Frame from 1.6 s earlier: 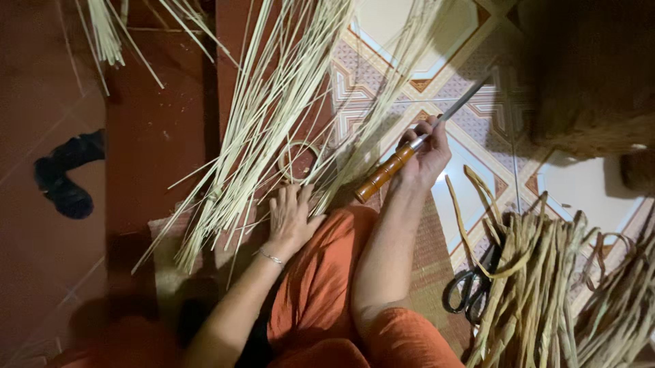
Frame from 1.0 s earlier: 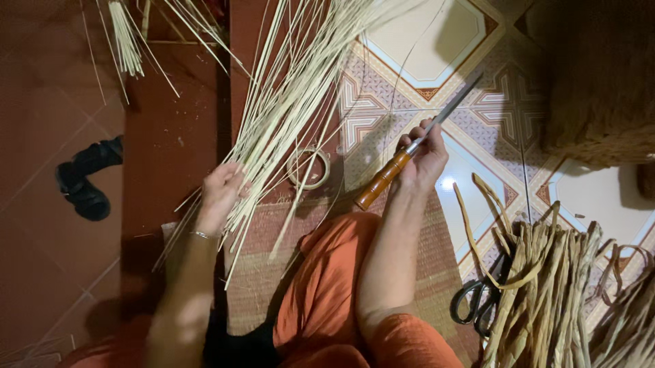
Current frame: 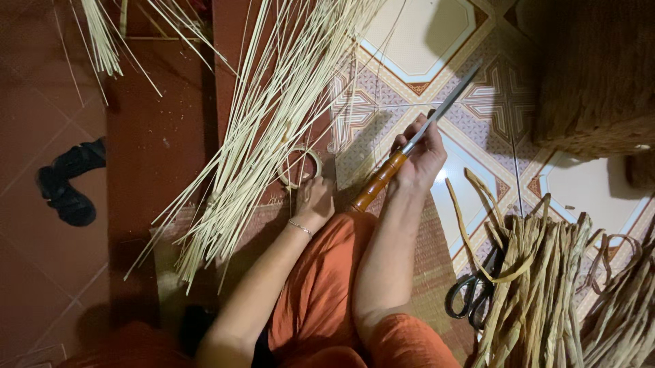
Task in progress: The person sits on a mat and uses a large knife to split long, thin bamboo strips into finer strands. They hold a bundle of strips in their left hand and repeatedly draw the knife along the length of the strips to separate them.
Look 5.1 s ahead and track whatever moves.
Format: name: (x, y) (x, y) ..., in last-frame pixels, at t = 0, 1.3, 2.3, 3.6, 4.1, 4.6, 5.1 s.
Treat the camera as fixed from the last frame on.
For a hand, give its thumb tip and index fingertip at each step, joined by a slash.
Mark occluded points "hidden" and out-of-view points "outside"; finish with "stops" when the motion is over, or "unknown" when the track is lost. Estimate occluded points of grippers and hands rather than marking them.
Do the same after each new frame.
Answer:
large knife with wooden handle: (418, 137) (198, 205) (207, 191) (210, 191) (190, 202) (212, 187) (230, 177)
long thin bamboo strip: (343, 123) (150, 206) (155, 208) (153, 218) (169, 206) (156, 218) (128, 232)
left hand: (328, 191)/(327, 187) (137, 217)/(139, 214) (140, 225)/(140, 227) (129, 242)/(127, 249) (156, 226)/(160, 220) (145, 231)/(146, 232) (108, 250)/(111, 250)
right hand: (435, 120)/(428, 116) (190, 194)/(186, 180) (198, 181)/(197, 171) (207, 181)/(210, 172) (190, 196)/(192, 185) (207, 180)/(212, 172) (230, 166)/(237, 158)

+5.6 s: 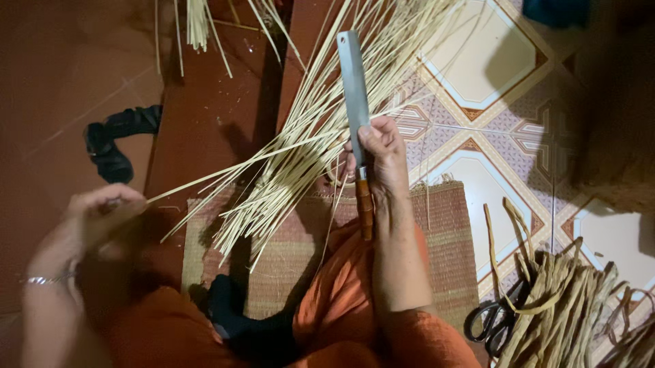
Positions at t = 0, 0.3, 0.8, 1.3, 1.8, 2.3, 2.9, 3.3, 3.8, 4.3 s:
large knife with wooden handle: (359, 137) (398, 130) (431, 124) (256, 171) (261, 171) (263, 169) (287, 154) (311, 143) (268, 170) (296, 147)
long thin bamboo strip: (164, 194) (151, 187) (136, 160) (372, 86) (298, 142) (243, 170) (234, 181) (213, 192) (237, 179) (207, 191)
left hand: (139, 210)/(146, 208) (114, 210)/(125, 202) (110, 178)/(108, 169) (221, 165)/(219, 171) (238, 178)/(238, 183) (235, 180)/(238, 184) (225, 190)/(228, 195) (204, 202)/(210, 202) (230, 187)/(232, 188) (198, 202)/(201, 204)
right hand: (362, 127)/(366, 125) (400, 122)/(407, 119) (437, 117)/(435, 117) (262, 170)/(255, 148) (265, 167)/(261, 158) (268, 163)/(266, 154) (290, 148)/(290, 143) (313, 137)/(316, 132) (271, 163)/(272, 158) (299, 143)/(302, 136)

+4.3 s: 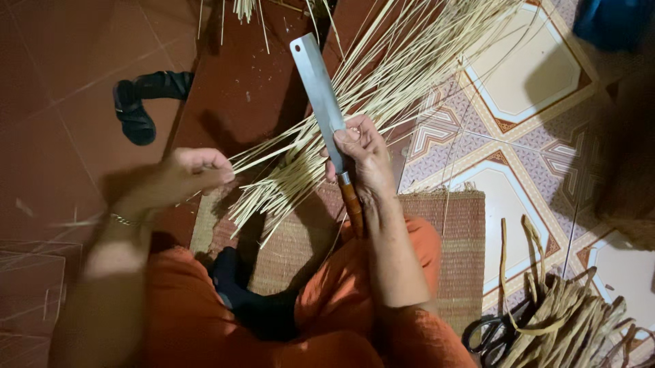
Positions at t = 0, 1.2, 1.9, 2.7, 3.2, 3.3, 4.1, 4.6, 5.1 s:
large knife with wooden handle: (334, 138) (382, 132) (424, 129) (355, 165) (302, 163) (307, 161) (308, 165) (296, 170) (307, 163)
long thin bamboo strip: (241, 170) (204, 175) (183, 96) (109, 79) (236, 159) (237, 149) (288, 160) (278, 162) (274, 168)
left hand: (231, 178)/(233, 181) (170, 179)/(176, 183) (147, 113)/(150, 120) (95, 140)/(110, 140) (234, 160)/(244, 168) (257, 174)/(266, 179) (284, 166)/(286, 165) (276, 167)/(276, 173) (265, 179)/(269, 184)
right hand: (338, 134)/(341, 128) (388, 127)/(393, 121) (435, 112)/(426, 105) (356, 145)/(339, 122) (301, 145)/(295, 142) (304, 142)/(301, 143) (307, 150)/(306, 149) (297, 157)/(298, 154) (308, 151)/(310, 150)

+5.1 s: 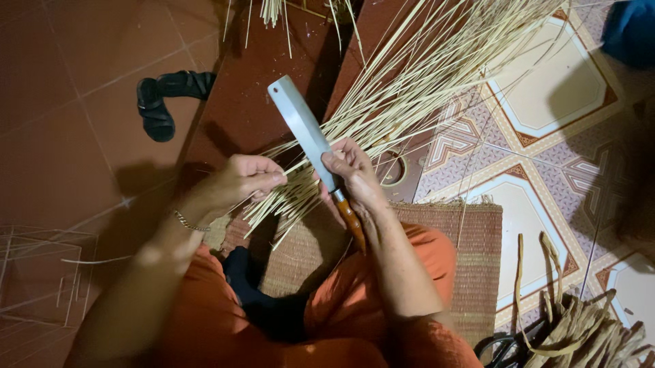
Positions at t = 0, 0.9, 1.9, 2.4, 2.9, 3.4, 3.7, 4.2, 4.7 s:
large knife with wooden handle: (323, 166) (342, 156) (310, 166) (324, 159) (338, 150) (363, 145) (332, 155) (314, 163) (331, 152)
long thin bamboo strip: (291, 170) (263, 175) (287, 168) (269, 176) (245, 178) (229, 183) (260, 171) (281, 167) (253, 175)
left hand: (282, 180)/(285, 184) (248, 187)/(251, 190) (281, 175)/(284, 177) (265, 185)/(264, 189) (237, 187)/(238, 192) (220, 188)/(217, 192) (256, 182)/(266, 180) (277, 173)/(279, 175) (246, 185)/(248, 185)
right hand: (325, 155)/(327, 154) (345, 145)/(347, 144) (313, 158)/(318, 156) (328, 152)/(332, 149) (343, 144)/(348, 141) (368, 136)/(370, 136) (338, 144)/(342, 143) (316, 154)/(320, 152) (335, 146)/(338, 144)

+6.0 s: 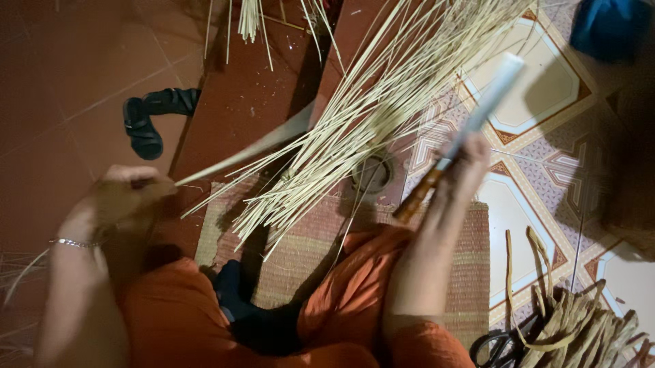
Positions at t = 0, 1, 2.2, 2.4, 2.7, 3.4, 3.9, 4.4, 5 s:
large knife with wooden handle: (461, 141) (316, 156) (451, 144) (455, 145) (458, 149) (486, 158) (483, 153) (480, 150) (458, 138)
bundle of thin bamboo strips: (363, 110) (363, 110) (363, 110) (363, 110) (363, 110) (363, 110) (377, 114) (374, 108) (374, 108)
long thin bamboo strip: (182, 182) (251, 165) hidden hidden (272, 87) (399, 128) hidden hidden hidden
long thin bamboo strip: hidden hidden hidden hidden hidden hidden (381, 121) (327, 121) (307, 94)
left hand: (169, 192)/(173, 191) (237, 175)/(240, 174) (119, 80)/(122, 79) (175, 74)/(177, 72) (258, 104)/(263, 107) (353, 212)/(351, 208) (327, 173)/(323, 168) (236, 156)/(238, 151) (254, 160)/(256, 159)
right hand: (471, 131)/(468, 132) (318, 147)/(316, 134) (469, 132)/(460, 131) (474, 134)/(465, 132) (479, 138)/(470, 135) (507, 144)/(500, 145) (502, 141)/(493, 141) (497, 136)/(493, 128) (466, 130)/(477, 109)

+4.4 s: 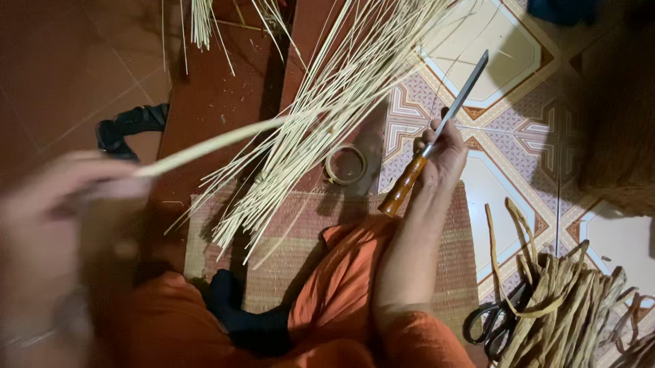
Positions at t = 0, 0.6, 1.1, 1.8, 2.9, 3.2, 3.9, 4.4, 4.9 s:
large knife with wooden handle: (437, 134) (408, 126) (240, 188) (255, 173) (249, 177) (272, 161) (242, 180) (271, 160) (292, 146)
long thin bamboo strip: (256, 128) (238, 100) (283, 134) (279, 145) (224, 182) (226, 182) (219, 188) (217, 184) (190, 195)
left hand: (154, 180)/(159, 173) (191, 178)/(196, 175) (209, 196)/(213, 196) (212, 198)/(213, 201) (206, 195)/(205, 196) (194, 205)/(194, 209) (206, 196)/(208, 194) (189, 204)/(192, 205) (159, 216)/(165, 218)
right hand: (451, 117)/(447, 110) (413, 117)/(424, 94) (240, 183)/(235, 165) (256, 171)/(258, 164) (252, 173)/(254, 167) (273, 157)/(278, 152) (247, 177)/(249, 169) (273, 156)/(277, 151) (295, 143)/(299, 137)

